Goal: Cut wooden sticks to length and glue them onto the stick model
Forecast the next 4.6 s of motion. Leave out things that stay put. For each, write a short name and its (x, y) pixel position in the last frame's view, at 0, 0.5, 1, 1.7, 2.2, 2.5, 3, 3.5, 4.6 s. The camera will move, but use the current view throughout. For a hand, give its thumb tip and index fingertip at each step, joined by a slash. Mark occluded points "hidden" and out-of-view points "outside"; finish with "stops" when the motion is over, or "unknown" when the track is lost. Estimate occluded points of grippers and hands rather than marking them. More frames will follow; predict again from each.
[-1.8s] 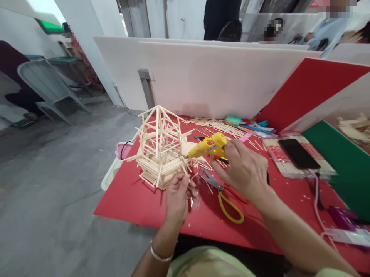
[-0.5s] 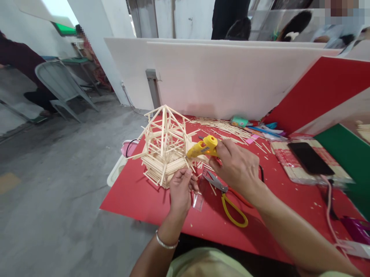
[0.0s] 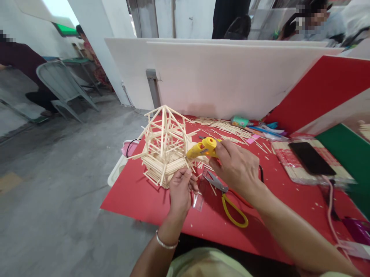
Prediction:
yellow hot glue gun: (205, 148) (206, 148) (208, 150) (214, 149) (218, 149) (218, 150) (226, 154) (268, 178) (268, 182)
left hand: (191, 169)/(189, 174) (191, 168)/(189, 172) (192, 168)/(189, 172) (194, 168)/(190, 171) (192, 166)/(192, 172) (193, 166)/(192, 172) (194, 170)/(195, 174) (198, 169)/(197, 174) (195, 176)/(198, 175)
right hand: (215, 153)/(214, 143) (216, 153)/(214, 144) (218, 157)/(215, 145) (219, 160)/(222, 147) (221, 160)/(226, 150) (221, 160)/(226, 149) (224, 165)/(235, 162) (266, 186)/(269, 186) (206, 179)/(202, 173)

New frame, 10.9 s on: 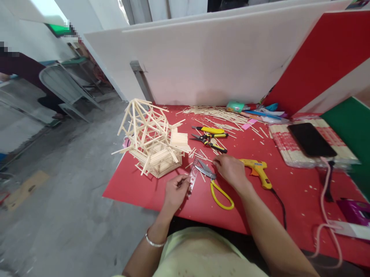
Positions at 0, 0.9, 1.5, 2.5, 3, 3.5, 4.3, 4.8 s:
scissors with yellow and red handles: (213, 178) (213, 178) (213, 178) (220, 188) (222, 188) (219, 191) stops
short wooden stick: hidden (209, 161) (202, 173) (196, 177) stops
left hand: (191, 178)/(192, 179) (191, 178)/(191, 180) (205, 174)/(205, 172) (198, 178)/(203, 175) (199, 172)/(197, 172) (199, 179)/(202, 177) (199, 179)/(204, 181) (199, 179)/(204, 181)
right hand: (216, 161)/(217, 163) (213, 160)/(212, 161) (206, 179)/(202, 181) (215, 197)/(215, 179) (214, 194)/(214, 180) (212, 200)/(211, 183) (211, 200)/(211, 188) (212, 200)/(213, 186)

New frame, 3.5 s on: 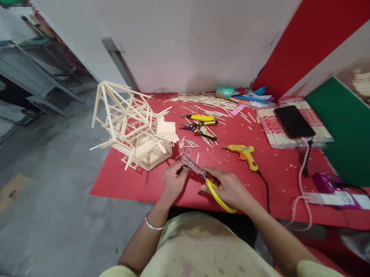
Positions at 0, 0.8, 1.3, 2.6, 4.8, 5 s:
yellow hot glue gun: (245, 152) (245, 152) (245, 152) (245, 152) (241, 150) (236, 148)
short wooden stick: (184, 167) (185, 169) (186, 169) (184, 169) (155, 152) (156, 149)
left hand: (189, 168)/(192, 166) (189, 168)/(194, 169) (189, 168)/(194, 170) (188, 168)/(191, 175) (158, 156)/(160, 158) (158, 153)/(161, 155)
right hand: (202, 187)/(201, 170) (201, 187)/(201, 176) (202, 187)/(203, 173) (204, 187)/(204, 171) (243, 159)/(245, 154) unknown

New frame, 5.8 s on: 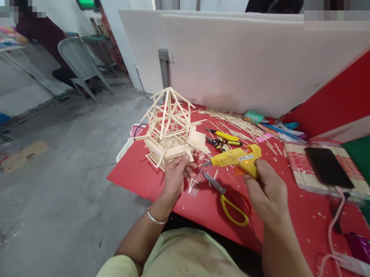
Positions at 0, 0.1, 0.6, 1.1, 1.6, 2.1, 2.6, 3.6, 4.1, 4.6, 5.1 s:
yellow hot glue gun: (239, 158) (238, 159) (219, 143) (205, 141) (204, 142) (203, 139) (204, 142) (211, 137) (279, 173) (279, 187) (282, 189)
right hand: (246, 174)/(250, 178) (242, 174)/(249, 180) (220, 155)/(229, 149) (213, 149)/(216, 137) (214, 150)/(214, 137) (214, 146)/(215, 136) (214, 150)/(216, 137) (213, 148)/(223, 136) (274, 181)/(280, 182) (281, 187)/(284, 186) (197, 163)/(195, 162)

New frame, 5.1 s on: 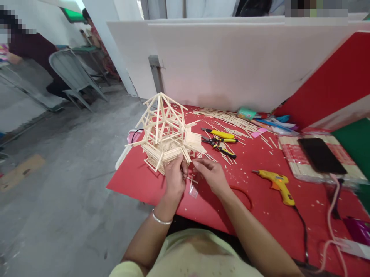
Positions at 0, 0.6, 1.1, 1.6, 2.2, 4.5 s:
left hand: (182, 154)/(185, 167) (184, 153)/(190, 154) (184, 153)/(190, 155) (183, 153)/(190, 155) (183, 163)/(191, 166) (197, 181)/(194, 183)
right hand: (194, 163)/(192, 163) (188, 166)/(187, 165) (188, 165)/(187, 165) (188, 166)/(187, 164) (212, 175)/(207, 173) (284, 187)/(288, 183)

